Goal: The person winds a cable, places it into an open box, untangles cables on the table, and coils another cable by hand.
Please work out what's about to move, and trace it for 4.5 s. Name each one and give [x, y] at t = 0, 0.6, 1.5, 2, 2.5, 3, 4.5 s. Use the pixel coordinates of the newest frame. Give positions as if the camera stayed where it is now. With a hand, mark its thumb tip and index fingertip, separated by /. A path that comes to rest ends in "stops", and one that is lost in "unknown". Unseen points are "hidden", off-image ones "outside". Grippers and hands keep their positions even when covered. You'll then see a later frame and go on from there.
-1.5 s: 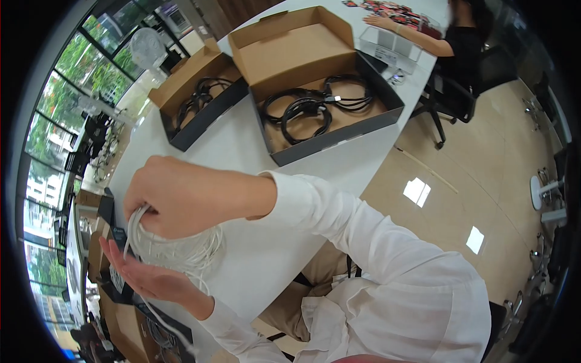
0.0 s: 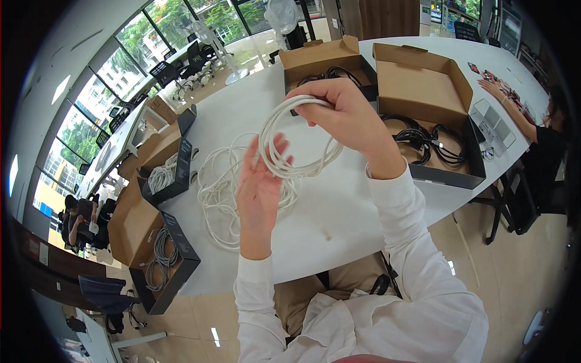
coiled white cable: [300, 138] [299, 140] [296, 150] [300, 141] [296, 121] [289, 127] [273, 120]
left hand: [258, 166]/[261, 137] [267, 175]/[260, 144] [283, 157]/[277, 154] [289, 147]/[291, 142] [257, 113]/[271, 100] [258, 119]/[287, 113] [226, 117]/[223, 99]
right hand: [299, 109]/[288, 104] [306, 105]/[293, 98] [298, 129]/[284, 124] [306, 122]/[291, 112] [315, 91]/[306, 78] [302, 95]/[288, 83] [299, 85]/[292, 77]

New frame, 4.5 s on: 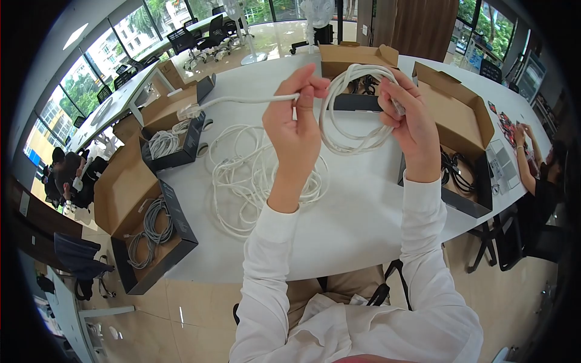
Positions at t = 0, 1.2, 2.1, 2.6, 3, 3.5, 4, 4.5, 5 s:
coiled white cable: [358, 109] [361, 89] [333, 113] [352, 136] [350, 158] [367, 161] [365, 150] [361, 133] [362, 138]
left hand: [312, 87]/[312, 66] [337, 97]/[316, 61] [350, 115]/[351, 115] [373, 149]/[376, 125] [360, 163]/[365, 153] [372, 179]/[395, 138] [372, 169]/[392, 140] [355, 154]/[359, 127] [332, 177]/[366, 129]
right hand: [388, 84]/[382, 73] [390, 78]/[384, 67] [366, 97]/[343, 100] [393, 91]/[345, 103] [364, 141]/[340, 120] [379, 177]/[358, 134] [377, 176]/[360, 118] [376, 125]/[370, 110] [401, 98]/[380, 99]

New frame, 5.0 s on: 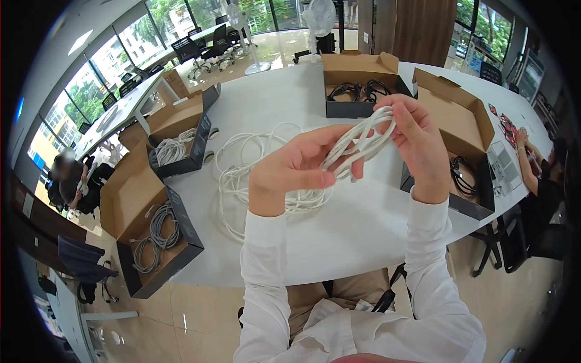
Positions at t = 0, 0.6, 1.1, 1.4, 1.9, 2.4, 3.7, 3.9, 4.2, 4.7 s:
coiled white cable: [361, 142] [353, 121] [361, 119] [373, 125] [365, 140] [374, 141] [356, 140] [348, 144] [337, 158] [273, 212]
left hand: [333, 178]/[365, 134] [339, 115]/[337, 97] [329, 107]/[294, 66] [338, 123]/[273, 77] [314, 118]/[327, 87] [353, 150]/[372, 122] [337, 125]/[338, 127] [336, 131]/[333, 136] [328, 139]/[323, 153] [255, 210]/[263, 209]
right hand: [397, 104]/[378, 105] [388, 99]/[374, 106] [390, 90]/[380, 102] [401, 91]/[393, 103] [397, 94]/[385, 106] [389, 100]/[379, 105] [349, 112]/[350, 105] [346, 122]/[340, 94] [340, 138]/[326, 110] [268, 202]/[253, 193]

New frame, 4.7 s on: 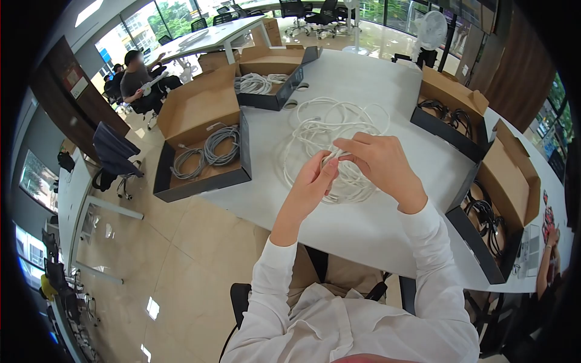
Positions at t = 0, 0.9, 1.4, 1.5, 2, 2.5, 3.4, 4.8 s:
coiled white cable: [343, 171] [258, 74] [254, 85] stops
long white cable: hidden [300, 164] [300, 164] [300, 164] [300, 164] [300, 164] [316, 149] [318, 155]
tangle of white cables: [331, 141] [331, 141] [331, 141] [331, 141] [331, 141] [331, 141] [375, 154] [378, 168]
left hand: [334, 158]/[339, 163] [248, 57]/[250, 66] [260, 76]/[262, 83] [261, 77]/[255, 81] [271, 78]/[267, 77] [342, 133]/[335, 112] [297, 119]/[288, 107] [329, 150]/[318, 117]
right hand: [349, 158]/[341, 142] [299, 245]/[296, 240] [302, 245]/[298, 242] [301, 244]/[298, 241] [302, 245]/[298, 241] [313, 235]/[307, 234] [417, 162]/[414, 159] [404, 170]/[406, 162]

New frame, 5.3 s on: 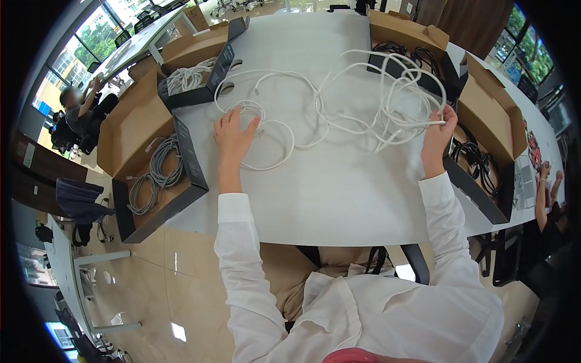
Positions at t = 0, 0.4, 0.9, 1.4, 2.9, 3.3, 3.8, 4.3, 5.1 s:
long white cable: [259, 118] [255, 114] [241, 100] [206, 129] [208, 198] [135, 274] [118, 326] [199, 222] [219, 223]
tangle of white cables: [399, 102] [376, 113] [391, 103] stops
left hand: [258, 122]/[238, 107] [261, 130]/[239, 111] [218, 107]/[223, 109] [197, 118]/[203, 122] [176, 241]/[184, 222] [132, 325]/[134, 327] outside [179, 277]/[186, 275] [196, 269]/[208, 278]
right hand: [434, 110]/[441, 104] [399, 132]/[411, 99] [348, 188]/[331, 171] [367, 146]/[374, 123] [281, 120]/[289, 121] [290, 138]/[294, 133] [298, 124]/[300, 122] [373, 73]/[369, 68] [290, 251]/[281, 252]

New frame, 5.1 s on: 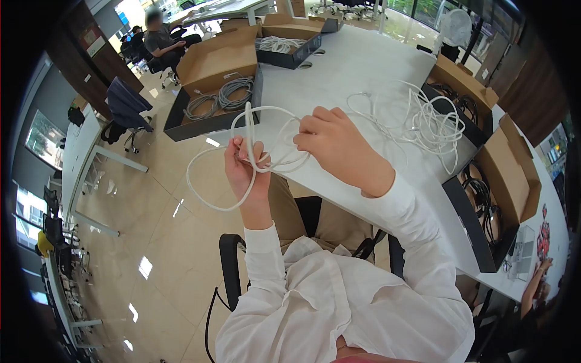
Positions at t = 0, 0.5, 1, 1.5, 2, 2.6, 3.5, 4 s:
long white cable: [254, 150] [236, 157] [267, 181] [289, 208] [238, 181] [229, 171] [284, 191] [298, 178]
left hand: [232, 139]/[238, 147] [218, 142]/[221, 145] [236, 153]/[241, 160] [252, 176]/[260, 186] [224, 151]/[225, 157] [220, 147]/[218, 159] [261, 150]/[267, 155] [267, 150]/[274, 155]
right hand: [309, 145]/[304, 139] [493, 97]/[486, 110] [447, 223]/[432, 225] [340, 245]/[346, 233] [498, 271]/[483, 272] [503, 298]/[499, 300] [462, 270]/[454, 253] [442, 232]/[455, 225]

